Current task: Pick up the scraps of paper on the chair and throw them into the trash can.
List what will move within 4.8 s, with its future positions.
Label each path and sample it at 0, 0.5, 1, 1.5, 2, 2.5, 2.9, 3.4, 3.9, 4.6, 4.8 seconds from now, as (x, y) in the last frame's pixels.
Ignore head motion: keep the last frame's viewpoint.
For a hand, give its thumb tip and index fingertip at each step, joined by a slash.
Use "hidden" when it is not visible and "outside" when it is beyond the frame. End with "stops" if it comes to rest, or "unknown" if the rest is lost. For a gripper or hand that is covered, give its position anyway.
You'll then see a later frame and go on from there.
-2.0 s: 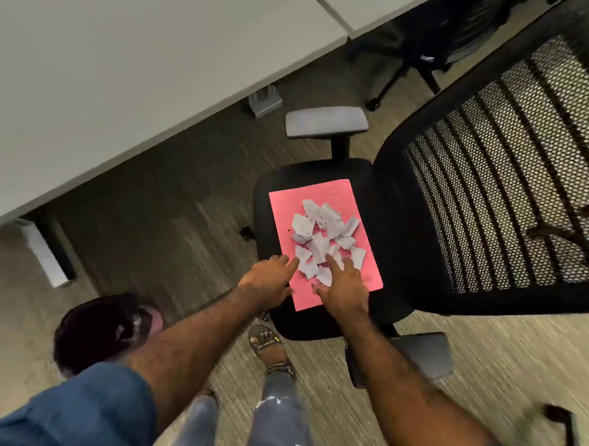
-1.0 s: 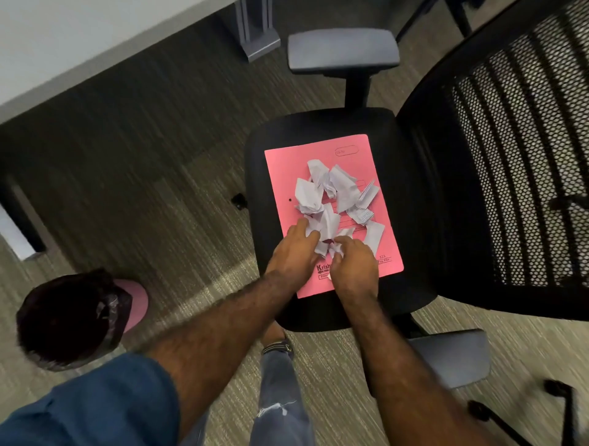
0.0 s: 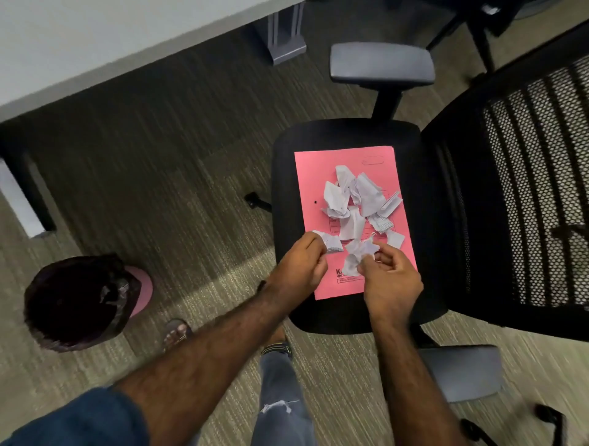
small white paper scrap: (329, 242) (149, 243) outside outside hidden hidden hidden hidden hidden hidden hidden
crumpled white paper scraps: (360, 255) (264, 238) (142, 269) (82, 302) (87, 296) (87, 296) (87, 296) hidden hidden hidden hidden
folded white paper scraps: (352, 224) (352, 224) (352, 224) (352, 224) (352, 224) (352, 224) (352, 224) (348, 222) (345, 219) (357, 239) (361, 242)
left hand: (324, 254)/(323, 254) (230, 250)/(228, 255) (96, 292)/(94, 293) (16, 340)/(15, 340) (13, 348)/(17, 338) (73, 296)/(69, 287) (156, 256)/(153, 244) (274, 226)/(266, 203) (328, 221)/(338, 182) (314, 213)/(321, 204) (313, 211)/(320, 199)
right hand: (367, 255)/(377, 242) (256, 245)/(258, 226) (99, 274)/(99, 264) (29, 321)/(19, 311) (40, 321)/(44, 306) (84, 301)/(85, 282) (160, 267)/(155, 247) (298, 228)/(318, 207) (334, 217)/(353, 203) (362, 239)/(360, 229) (366, 240)/(366, 229)

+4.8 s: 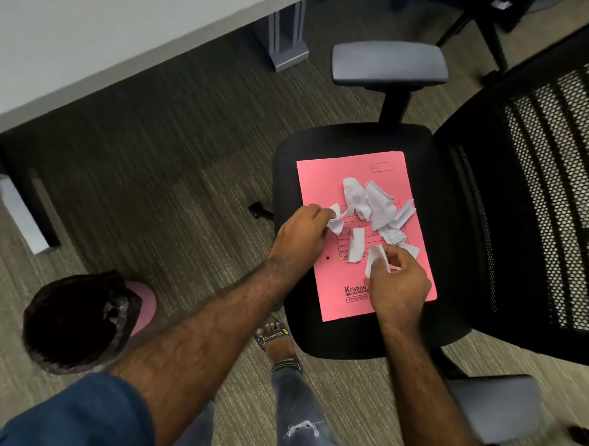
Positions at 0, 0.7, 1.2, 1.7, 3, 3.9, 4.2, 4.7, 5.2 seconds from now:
twisted white paper scrap: (337, 219) (292, 231) (242, 241) (152, 260) outside hidden hidden hidden hidden
folded white paper scraps: (375, 259) (363, 241) (344, 236) (230, 250) (115, 316) (103, 326) stops
left hand: (322, 226)/(329, 213) (272, 241)/(279, 229) (220, 255)/(227, 240) (127, 282)/(132, 262) (11, 345)/outside (115, 280)/(115, 270) (187, 258)/(189, 250) (283, 253)/(281, 246) (325, 265)/(320, 260)
right hand: (381, 257)/(380, 246) (335, 242)/(365, 234) (325, 253)/(328, 247) (183, 275)/(183, 264) (25, 347)/(27, 317) (120, 298)/(118, 286) (194, 280)/(190, 266) (300, 270)/(303, 259) (350, 274)/(353, 264)

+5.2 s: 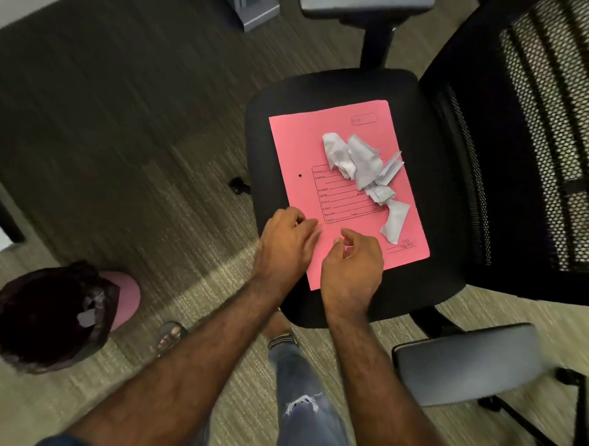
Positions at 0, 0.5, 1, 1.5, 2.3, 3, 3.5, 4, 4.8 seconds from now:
left hand: (315, 230)/(310, 226) (317, 225)/(312, 228) (320, 218)/(318, 224) (324, 218)/(317, 222) (316, 220)/(310, 223) (307, 217)/(307, 222) (254, 214)/(261, 228) (107, 244)/(116, 255) outside
right hand: (343, 238)/(346, 227) (344, 258)/(349, 248) (364, 259)/(370, 253) (382, 251)/(384, 250) (372, 259)/(387, 258) (376, 241)/(363, 249) (269, 218)/(258, 227) (121, 244)/(104, 259) outside

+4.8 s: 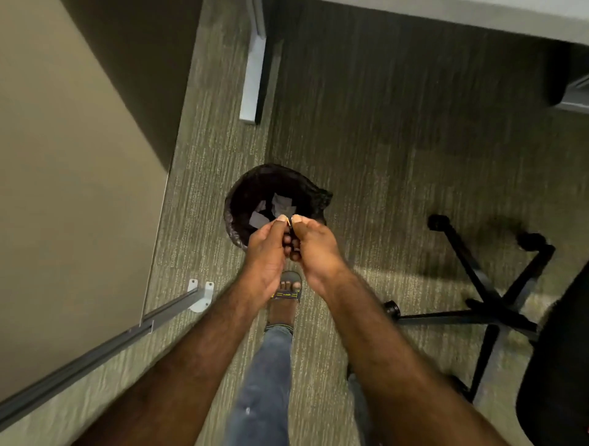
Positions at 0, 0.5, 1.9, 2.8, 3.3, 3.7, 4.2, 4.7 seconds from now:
left hand: (285, 219)/(300, 228) (253, 214)/(259, 221) (471, 247)/(469, 239) outside outside outside outside outside
right hand: (294, 223)/(284, 221) (273, 215)/(268, 217) (495, 296)/(505, 276) outside outside outside outside outside

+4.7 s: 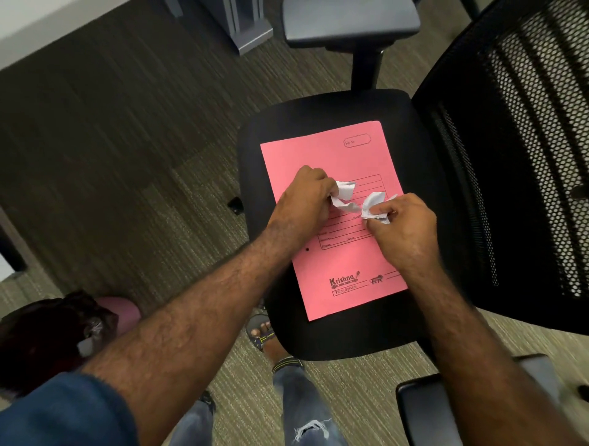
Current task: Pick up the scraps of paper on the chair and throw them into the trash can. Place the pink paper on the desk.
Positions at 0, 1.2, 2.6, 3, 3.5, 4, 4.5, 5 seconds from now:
large crumpled white paper scraps: (342, 195) (212, 205) (98, 333) (99, 331) (100, 323) stops
long torn white paper scraps: (375, 207) (233, 195) (93, 334) (90, 339) (81, 344) stops
left hand: (326, 193)/(332, 190) (135, 242)/(139, 230) outside outside outside outside (80, 262)/(72, 254) (188, 228)/(181, 219)
right hand: (366, 216)/(376, 206) (163, 208)/(180, 192) outside outside outside outside (61, 286)/(67, 253) (214, 217)/(224, 193)

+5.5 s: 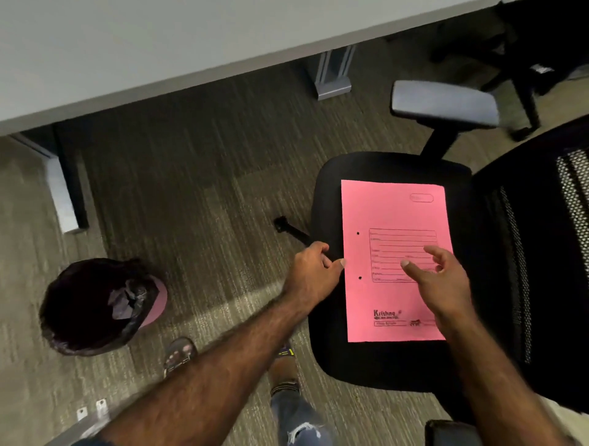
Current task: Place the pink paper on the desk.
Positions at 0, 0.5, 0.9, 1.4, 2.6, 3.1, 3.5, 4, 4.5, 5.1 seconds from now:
pink paper folder: (400, 257) (400, 257) (395, 259) (384, 257) (241, 139) (114, 71) (44, 6) outside outside outside
left hand: (345, 256)/(327, 244) (351, 264)/(344, 255) (348, 265)/(348, 263) (330, 254)/(337, 253) (70, 119)/(91, 119) outside outside outside outside outside
right hand: (404, 260)/(427, 244) (420, 289)/(451, 270) (428, 295)/(458, 276) (422, 297)/(436, 276) (292, 154)/(305, 93) (141, 56)/outside outside outside outside outside

